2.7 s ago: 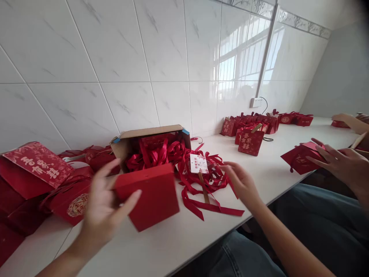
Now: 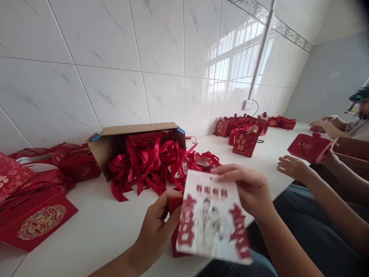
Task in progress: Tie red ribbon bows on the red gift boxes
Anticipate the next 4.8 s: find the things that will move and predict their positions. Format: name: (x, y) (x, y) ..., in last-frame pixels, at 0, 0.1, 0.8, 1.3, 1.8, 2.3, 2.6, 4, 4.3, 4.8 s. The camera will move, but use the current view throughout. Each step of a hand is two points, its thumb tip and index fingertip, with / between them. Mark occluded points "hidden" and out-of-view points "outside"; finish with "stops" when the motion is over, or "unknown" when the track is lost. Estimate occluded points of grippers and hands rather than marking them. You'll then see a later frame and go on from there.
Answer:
plain red gift box: (176, 225) (178, 226) (196, 237) (195, 238) (190, 240) (191, 233) (190, 233) outside (186, 274) (188, 255)
white wedding couple card: (212, 218) (213, 235) (195, 223) (194, 224) (191, 222) (192, 217) (191, 218) outside (199, 271) (195, 245)
left hand: (185, 206)/(184, 204) (183, 205)/(183, 204) (181, 201)/(184, 190) (181, 204)/(184, 204) (183, 209)/(180, 212) (185, 208)/(179, 211) (184, 207)/(180, 212) outside unknown
right hand: (224, 180)/(218, 182) (224, 197)/(215, 207) (203, 207)/(203, 201) (201, 207)/(203, 203) (198, 211)/(194, 205) (215, 165)/(215, 162) unknown

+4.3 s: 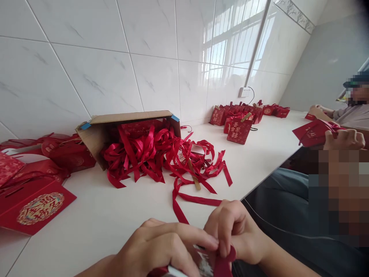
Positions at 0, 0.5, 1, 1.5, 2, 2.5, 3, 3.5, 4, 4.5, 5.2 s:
plain red gift box: (178, 240) (180, 227) (182, 217) (188, 221) (188, 222) (189, 226) (190, 210) (190, 218) (190, 223) (192, 224) (194, 220)
white wedding couple card: (188, 237) (186, 218) (184, 204) (187, 208) (188, 208) (191, 213) (191, 210) (191, 220) (190, 226) (192, 227) (195, 222)
red strap handle: (224, 263) (226, 240) (189, 239) (167, 223) (166, 204) (174, 193) (204, 230) (168, 224) (167, 232) (159, 236) (166, 244)
right hand: (228, 265)/(232, 261) (234, 246)/(234, 241) (213, 220)/(212, 226) (195, 200)/(194, 206) (192, 200)/(192, 204) (193, 197)/(201, 183) (201, 223)/(208, 226) (193, 238)/(203, 240) (189, 248)/(200, 249) (186, 257)/(201, 254) (195, 243)/(206, 243)

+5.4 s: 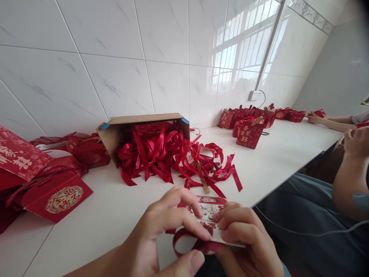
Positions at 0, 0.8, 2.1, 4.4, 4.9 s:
plain red gift box: (205, 215) (216, 212) (206, 213) (253, 144) (253, 144)
white wedding couple card: (210, 219) (216, 216) (212, 209) (260, 136) (260, 136)
red strap handle: (183, 239) (195, 249) (187, 206) (260, 125) (260, 125)
red floral gift box with gold characters: (18, 160) (18, 160) (18, 160) (18, 160) (108, 170)
left hand: (201, 254)/(211, 244) (195, 248)/(215, 245) (189, 205)/(184, 186) (59, 193)/(45, 173) unknown
right hand: (212, 238)/(225, 244) (216, 236)/(229, 241) (205, 234)/(211, 193) (238, 171)/(241, 165) (238, 169)/(240, 164)

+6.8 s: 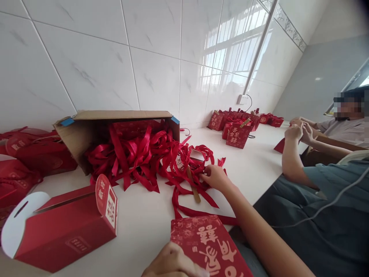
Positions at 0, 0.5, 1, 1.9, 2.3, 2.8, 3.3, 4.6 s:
red floral gift box with gold characters: hidden hidden (208, 249) (188, 258) (192, 242) (197, 243) (195, 240) (193, 254)
red strap handle: (204, 174) (213, 167) (255, 151) outside outside outside (232, 272) (194, 234)
right hand: (202, 172)/(205, 174) (209, 166)/(210, 167) (247, 160)/(243, 161) (214, 259)/outside outside outside (224, 254)/(228, 266) (203, 233)/(200, 240)

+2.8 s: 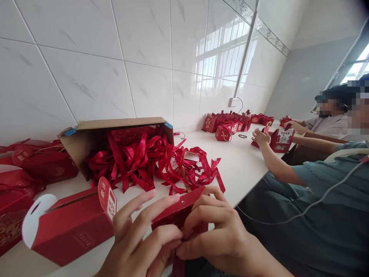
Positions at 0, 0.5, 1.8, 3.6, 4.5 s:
red floral gift box with gold characters: (180, 219) (179, 221) (180, 232) (197, 213) (191, 219)
red strap handle: (179, 265) (208, 240) (182, 219) (173, 243) (173, 246)
left hand: (165, 233)/(178, 233) (174, 207)/(172, 190) (174, 229)/(184, 222) unknown
right hand: (182, 246)/(181, 258) (201, 227)/(206, 238) (188, 216)/(186, 222) (191, 229)/(206, 231) (188, 237)/(196, 243)

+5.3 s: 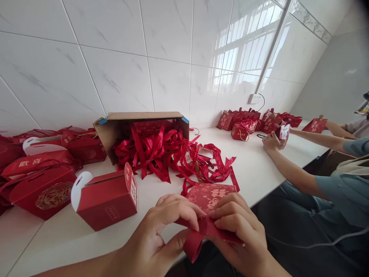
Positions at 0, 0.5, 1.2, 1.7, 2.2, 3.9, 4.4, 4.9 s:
red floral gift box with gold characters: (210, 208) (215, 204) (211, 205) (209, 203) (210, 198) (262, 132) stops
red strap handle: (194, 242) (196, 242) (197, 234) (197, 229) (197, 218) hidden hidden hidden
red gable box with white-lined flaps: (106, 200) (106, 200) (106, 200) (106, 200) (106, 200) (106, 200) (106, 200) (118, 187)
left hand: (190, 231)/(195, 235) (188, 236)/(200, 233) (181, 224)/(181, 227) (185, 224)/(179, 225) (183, 226)/(182, 203) (187, 214)/(194, 188) unknown
right hand: (208, 226)/(214, 231) (213, 223)/(217, 235) (205, 218)/(204, 213) (204, 219)/(200, 215) (206, 211)/(206, 211) (244, 166)/(243, 163) (255, 166)/(253, 161) (239, 216)/(239, 218)

